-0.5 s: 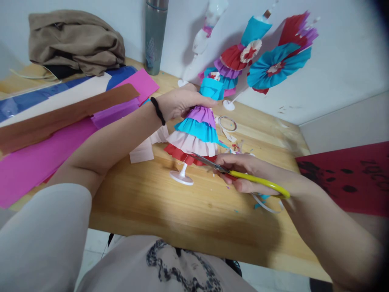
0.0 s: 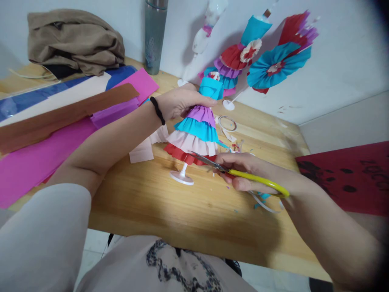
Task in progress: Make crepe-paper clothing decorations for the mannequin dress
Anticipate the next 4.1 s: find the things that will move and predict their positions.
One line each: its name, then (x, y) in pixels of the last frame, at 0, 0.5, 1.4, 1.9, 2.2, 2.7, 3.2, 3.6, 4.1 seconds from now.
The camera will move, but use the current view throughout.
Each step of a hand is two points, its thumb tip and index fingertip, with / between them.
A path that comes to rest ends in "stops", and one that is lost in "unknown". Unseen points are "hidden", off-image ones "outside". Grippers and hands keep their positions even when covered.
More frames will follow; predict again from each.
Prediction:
yellow-handled scissors: (235, 173) (231, 170) (227, 170) (235, 184) (247, 187) (247, 172) (238, 168) (236, 169) (235, 170)
left hand: (213, 105)/(214, 101) (216, 107)/(217, 105) (212, 108)/(217, 108) unknown
right hand: (232, 187)/(221, 179) (226, 185)/(214, 175) (219, 183)/(209, 174) (232, 210)/(220, 189) (252, 214)/(228, 192) (234, 183)/(224, 175) (229, 181)/(219, 173) (230, 185)/(221, 174) (225, 185)/(221, 175)

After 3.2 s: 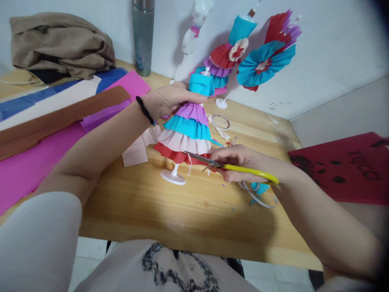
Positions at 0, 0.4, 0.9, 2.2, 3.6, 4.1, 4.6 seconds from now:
left hand: (203, 102)/(203, 99) (203, 104)/(203, 102) (204, 106)/(203, 105) (203, 106)/(203, 105) (207, 109)/(205, 109) (205, 109)/(204, 104) (206, 109)/(204, 105)
right hand: (221, 181)/(212, 173) (222, 185)/(214, 173) (218, 185)/(214, 174) (228, 188)/(218, 177) (215, 181)/(207, 174) stops

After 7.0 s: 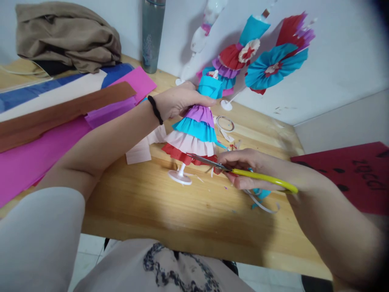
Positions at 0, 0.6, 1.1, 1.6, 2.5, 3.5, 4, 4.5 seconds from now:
small mannequin in blue, purple, pale pink and red tiered paper dress: hidden (196, 129) (196, 131) (196, 131) (196, 132) (196, 131) (192, 119) (191, 120)
yellow-handled scissors: (238, 171) (229, 169) (229, 168) (229, 168) (229, 168) (231, 171) (239, 196) (247, 168)
right hand: (230, 187)/(224, 179) (223, 183)/(211, 175) (221, 183)/(212, 174) (220, 183)/(214, 176) (219, 183)/(213, 177) (222, 186)/(213, 178) (241, 229)/(223, 203) (240, 186)/(227, 178)

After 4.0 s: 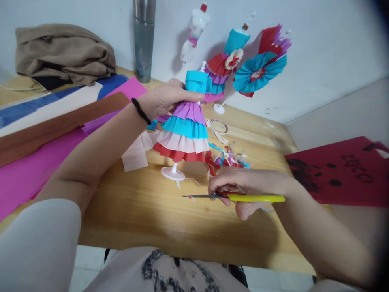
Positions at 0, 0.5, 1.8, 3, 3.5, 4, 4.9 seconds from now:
yellow-handled scissors: (233, 197) (239, 170) (230, 166) (232, 165) (231, 165) (229, 164) (231, 183)
left hand: (201, 99)/(203, 96) (202, 99)/(205, 95) (206, 104)/(202, 102) (210, 106)/(202, 104) unknown
right hand: (237, 230)/(220, 205) (232, 188)/(221, 180) (225, 185)/(218, 176) (230, 182)/(216, 177) (228, 181)/(219, 176) (226, 185)/(216, 173) (239, 216)/(219, 191)

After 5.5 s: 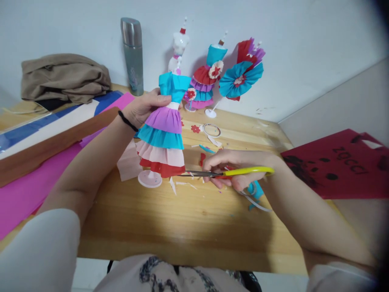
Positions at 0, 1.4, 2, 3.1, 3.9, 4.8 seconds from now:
small mannequin in blue, purple, pale pink and red tiered paper dress: (163, 128) (165, 130) (164, 131) (159, 131) (173, 115) (192, 128)
yellow-handled scissors: (227, 174) (209, 170) (209, 170) (216, 180) (235, 161) (262, 50)
left hand: (173, 100)/(177, 98) (174, 100)/(180, 103) (174, 102)/(178, 103) (166, 100)/(172, 109) (188, 90)/(187, 85) (209, 121)/(203, 108)
right hand: (235, 197)/(209, 184) (210, 192)/(197, 181) (211, 194)/(197, 180) (222, 210)/(203, 193) (238, 176)/(207, 173) (216, 64)/(239, 53)

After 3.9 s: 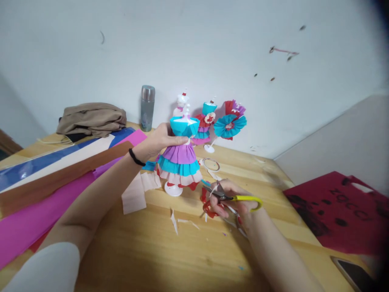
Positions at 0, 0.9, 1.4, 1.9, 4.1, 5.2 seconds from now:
small mannequin in blue, purple, pale pink and red tiered paper dress: (179, 155) (194, 167) (194, 168) (193, 173) (165, 160) hidden
yellow-handled scissors: (234, 200) (237, 124) (240, 122) (237, 123) (198, 220) (204, 214)
left hand: (191, 140)/(190, 134) (208, 161)/(202, 149) (212, 156)/(203, 154) (201, 172)/(203, 165) (180, 129)/(179, 144) unknown
right hand: (238, 215)/(209, 211) (209, 129)/(224, 122) (224, 131)/(227, 122) (214, 133)/(223, 125) (211, 248)/(177, 234) (199, 236)/(181, 225)

